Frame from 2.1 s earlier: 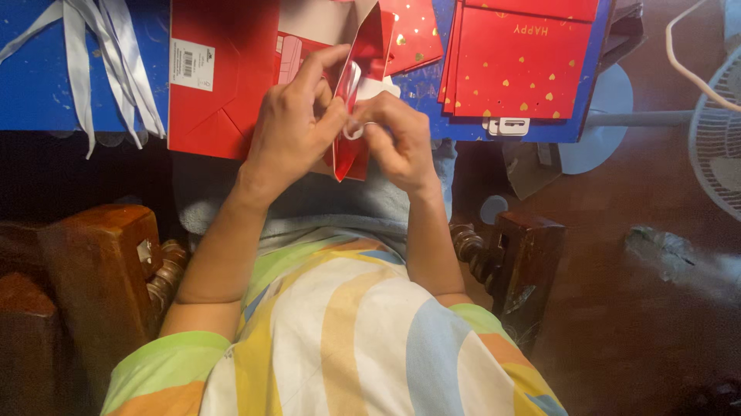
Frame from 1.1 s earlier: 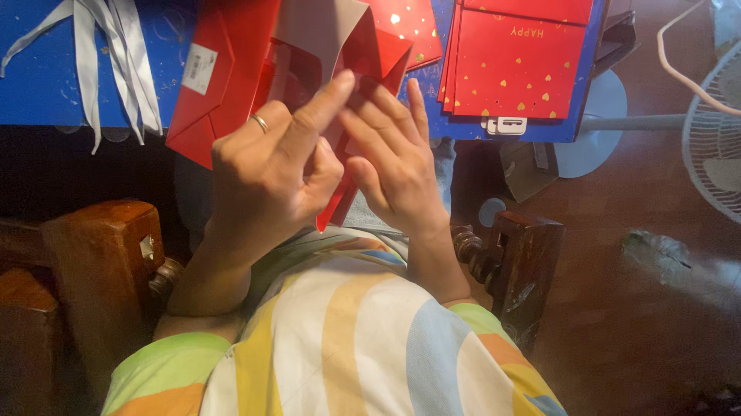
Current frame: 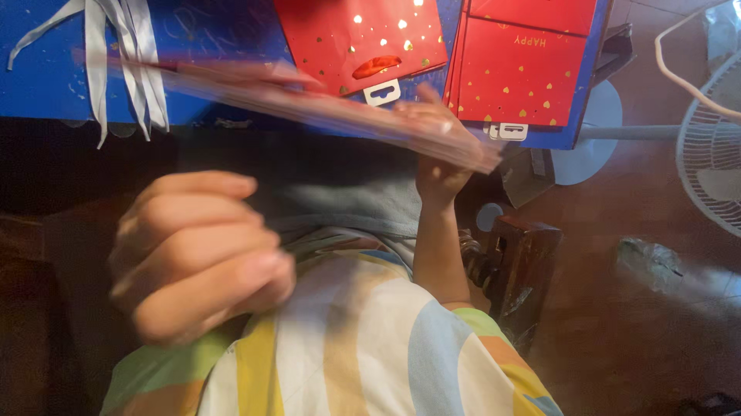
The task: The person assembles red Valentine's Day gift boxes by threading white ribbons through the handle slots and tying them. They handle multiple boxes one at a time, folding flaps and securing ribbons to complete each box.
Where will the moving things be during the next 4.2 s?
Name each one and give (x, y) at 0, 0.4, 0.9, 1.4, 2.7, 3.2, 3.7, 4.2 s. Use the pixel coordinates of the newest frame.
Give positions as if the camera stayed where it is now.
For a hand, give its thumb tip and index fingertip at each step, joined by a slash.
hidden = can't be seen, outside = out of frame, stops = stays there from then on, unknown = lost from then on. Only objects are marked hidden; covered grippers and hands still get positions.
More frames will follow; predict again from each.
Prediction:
white and red 'Packed with Love' gift bag: (301, 102) (303, 82) (300, 82) (300, 82) (295, 81) stops
white ribbon: (133, 55) (133, 55) (159, 34) (185, 12) (404, 72) (431, 94) (478, 92) (408, 79)
left hand: (322, 236)/(276, 236) (334, 82)/(334, 65) (220, 40)/outside (202, 35)/(185, 8) (373, 157)/(363, 101) (362, 197)/(377, 183) (406, 115)/(380, 44) (365, 118)/(358, 84)
right hand: (413, 131)/(410, 122) (394, 116)/(407, 86) (392, 107)/(410, 70) (396, 110)/(406, 81) (401, 111)/(393, 104) (465, 43)/(454, 41) (495, 88)/(483, 75) (410, 95)/(409, 84)

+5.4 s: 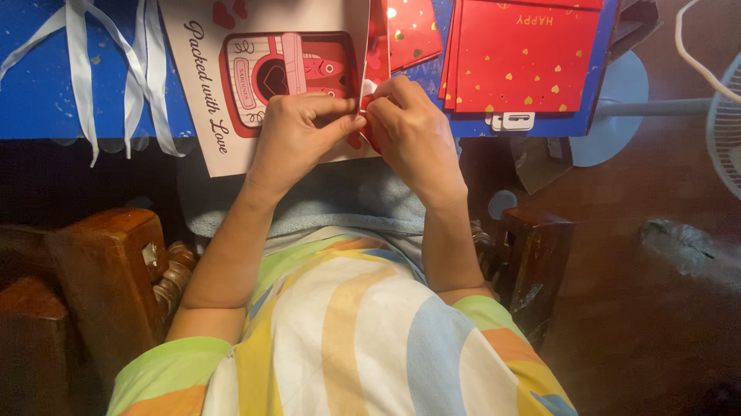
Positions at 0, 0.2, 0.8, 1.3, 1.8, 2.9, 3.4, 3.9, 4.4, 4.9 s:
white ribbon: (364, 110) (364, 110) (367, 111) (351, 104) (351, 100) (339, 90) (324, 83) (323, 87) (319, 89) (295, 94)
left hand: (359, 121)/(359, 107) (361, 122)/(360, 106) (359, 110)/(353, 107) (331, 89)/(327, 77) (358, 108)/(353, 73) (358, 105)/(333, 47) (323, 77)/(298, 33) (340, 96)/(319, 45) (356, 109)/(344, 64) (312, 102)/(314, 58)
right hand: (368, 115)/(376, 113) (365, 121)/(375, 119) (378, 115)/(375, 100) (386, 115)/(377, 98) (391, 103)/(382, 98) stops

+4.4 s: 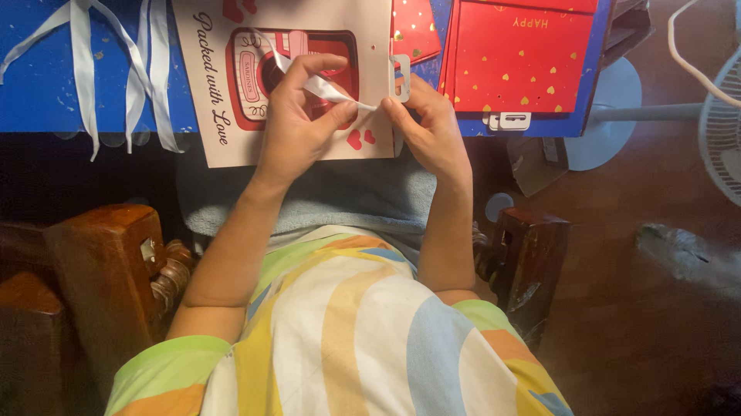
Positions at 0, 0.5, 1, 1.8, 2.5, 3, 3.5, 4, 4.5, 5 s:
white and red 'Packed with Love' gift bag: (292, 73) (292, 74) (292, 74) (269, 88) (284, 85) (297, 91) stops
white ribbon: (320, 88) (295, 92) (270, 75) (275, 89) (288, 85) (337, 129) (340, 137) (338, 140) (341, 140) (316, 113)
left hand: (356, 107)/(344, 63) (312, 100)/(315, 57) (242, 55)/(226, 17) (273, 44)/outside (271, 53)/(281, 10) (347, 73)/(350, 75) (367, 77)/(360, 83) (371, 79)/(363, 83) (369, 74)/(358, 97) (331, 56)/(332, 108)
right hand: (386, 101)/(378, 92) (388, 102)/(381, 93) (389, 112)/(395, 114) (380, 145)/(359, 111) (388, 111)/(392, 66) (401, 113)/(402, 69) (416, 81)/(388, 65) (383, 89)/(375, 76) (387, 82)/(381, 80) (401, 71)/(395, 77)

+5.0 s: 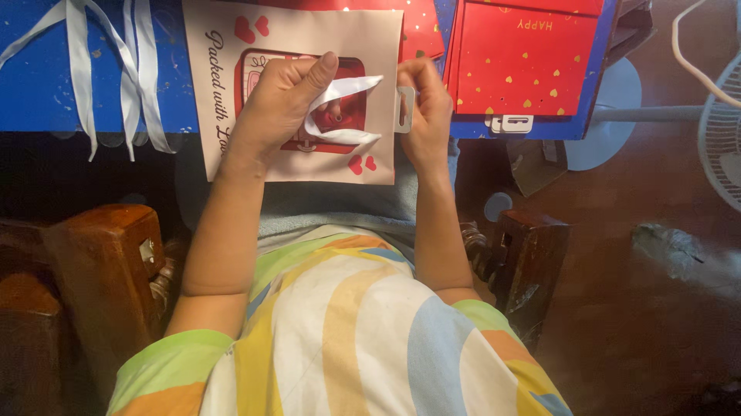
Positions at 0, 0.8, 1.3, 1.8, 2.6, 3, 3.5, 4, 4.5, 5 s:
white and red 'Packed with Love' gift bag: (299, 95) (289, 100) (281, 100) (282, 99) (281, 99) (282, 97) (279, 92) (277, 71) (290, 78) outside
white ribbon: (317, 113) (345, 94) (338, 87) (352, 105) (364, 111) (397, 79) (395, 72) (350, 87) (371, 104) hidden
left hand: (333, 56)/(333, 108) (332, 78)/(346, 100) (323, 72)/(341, 86) (343, 86)/(355, 113) (351, 91)/(350, 113) (387, 150)/(363, 85) (358, 137)/(358, 89) (326, 143)/(327, 101) (386, 158)/(384, 116) (437, 193)/(451, 181)
right hand: (403, 71)/(397, 78) (410, 71)/(401, 62) (378, 104)/(375, 87) (404, 73)/(403, 70) (407, 74)/(405, 72) (436, 68)/(430, 66) (423, 88)/(413, 69) (346, 139)/(336, 126) (382, 152)/(387, 85) (472, 145)/(502, 98)

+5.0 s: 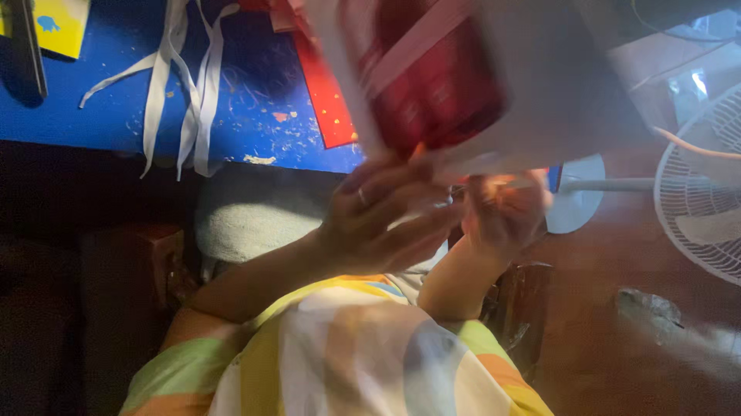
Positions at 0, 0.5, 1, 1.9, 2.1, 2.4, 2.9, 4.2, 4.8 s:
white and red 'Packed with Love' gift bag: (475, 64) (404, 42) (344, 25) hidden hidden hidden hidden hidden hidden
red 'Happy' gift bag with gold hearts: (511, 94) (511, 94) (511, 94) (512, 104) (510, 105) (535, 109) (326, 121) (306, 130) (306, 130)
white ribbon: hidden hidden hidden hidden hidden hidden hidden (377, 152) (409, 188)
left hand: (441, 219)/(455, 201) (381, 128)/(366, 77) (373, 134)/(380, 118) (420, 174)/(432, 145) (423, 174)/(432, 142) (432, 185)/(440, 163) (409, 254)/(417, 246) (367, 194)/(363, 191) (367, 240)/(360, 234)

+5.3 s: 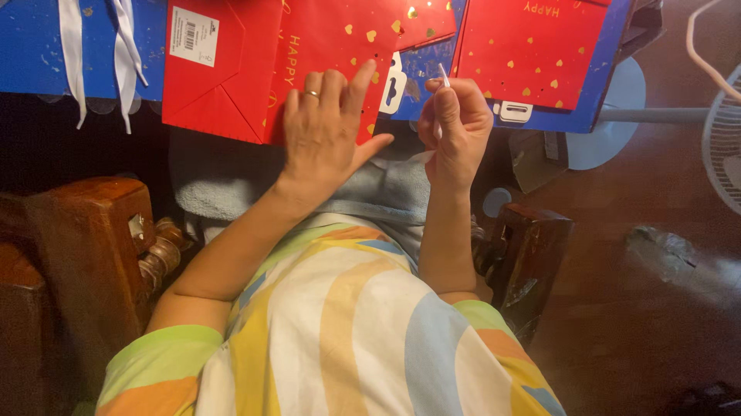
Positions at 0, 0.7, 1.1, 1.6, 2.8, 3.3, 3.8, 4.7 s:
white ribbon: (441, 106) (361, 89) (356, 85) (347, 71) (342, 74) (342, 82) (334, 62) (345, 78)
left hand: (383, 139)/(365, 63) (344, 83)/(333, 81) (346, 85)/(352, 73) (329, 61)/(325, 59) (355, 84)/(354, 47) (358, 77)/(352, 68) (352, 60)/(342, 60) (351, 57)/(348, 60)
right hand: (451, 92)/(435, 88) (372, 97)/(371, 97) (365, 94)/(368, 94) (394, 71)/(376, 74) (376, 99)/(378, 79) (375, 90)/(382, 83) (378, 93)/(381, 84) (395, 68)/(379, 69)

